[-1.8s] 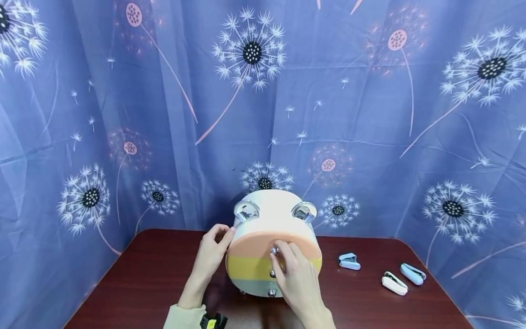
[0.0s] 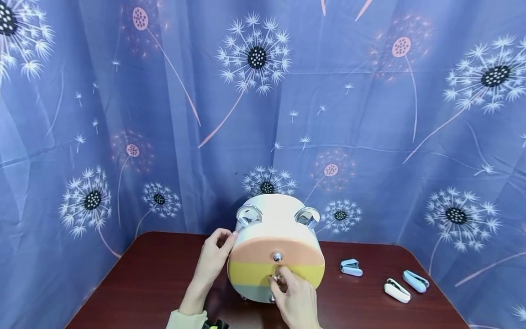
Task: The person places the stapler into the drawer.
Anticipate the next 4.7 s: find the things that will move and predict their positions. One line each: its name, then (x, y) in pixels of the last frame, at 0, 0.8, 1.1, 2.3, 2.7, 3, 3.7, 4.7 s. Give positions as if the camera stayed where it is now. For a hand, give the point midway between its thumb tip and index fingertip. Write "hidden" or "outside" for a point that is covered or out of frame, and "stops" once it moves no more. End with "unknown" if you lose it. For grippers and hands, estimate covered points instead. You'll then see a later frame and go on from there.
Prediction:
yellow drawer: (276, 275) (276, 277) (276, 280) (278, 299) stops
right hand: (274, 279) (275, 284) (275, 288) (278, 323) (278, 326) outside (290, 326) (391, 256)

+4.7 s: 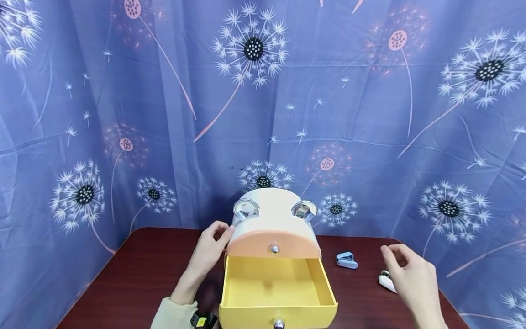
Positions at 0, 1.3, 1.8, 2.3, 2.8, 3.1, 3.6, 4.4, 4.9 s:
white mini stapler: (387, 281) (389, 281) (387, 281) (389, 270) (389, 258) (380, 253) (366, 254) (306, 265) (264, 280)
right hand: (386, 249) (391, 275) (385, 282) (387, 270) (386, 258) (376, 252) (361, 251) (301, 266) (261, 284)

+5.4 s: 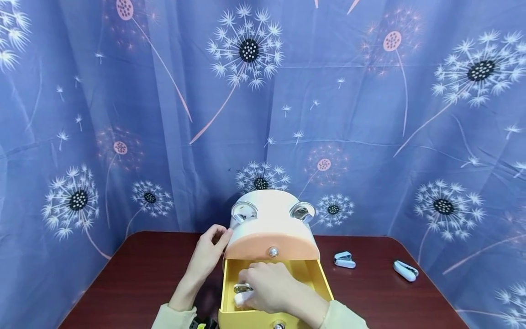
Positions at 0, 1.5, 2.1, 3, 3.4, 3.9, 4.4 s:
right hand: (244, 297) (249, 285) (324, 252) (349, 241) (342, 244) (342, 255) (341, 266)

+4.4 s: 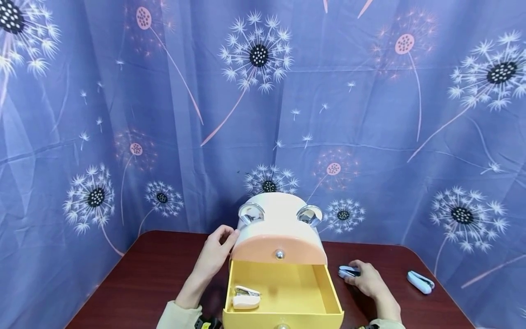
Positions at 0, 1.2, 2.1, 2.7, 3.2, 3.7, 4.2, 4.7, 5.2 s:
blue mini stapler: (349, 272) (362, 252) (361, 243) (341, 249) (307, 264) (285, 285) (283, 297) stops
right hand: (350, 273) (361, 250) (359, 242) (339, 248) (307, 263) (285, 288) (282, 301) (281, 300) (290, 290)

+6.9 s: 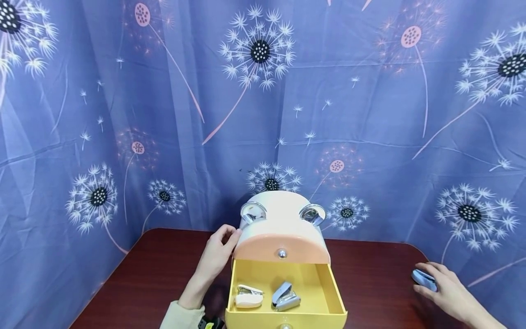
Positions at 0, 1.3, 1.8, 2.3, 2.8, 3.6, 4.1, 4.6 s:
blue mini stapler: (425, 281) (424, 281) (423, 285) (413, 282) (398, 280) (379, 274) (356, 268) (331, 272)
right hand: (418, 277) (427, 283) (425, 286) (414, 282) (401, 282) (383, 277) (358, 270) (334, 274)

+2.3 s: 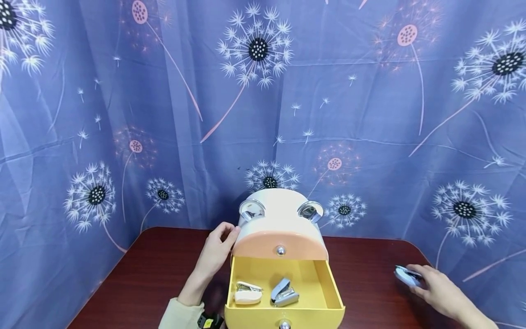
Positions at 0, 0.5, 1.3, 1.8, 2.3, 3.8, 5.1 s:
blue mini stapler: (409, 277) (395, 275) (376, 269) (354, 264) (329, 267) (307, 285) (306, 290)
right hand: (411, 278) (397, 278) (380, 272) (356, 266) (332, 270) (308, 287) (322, 277)

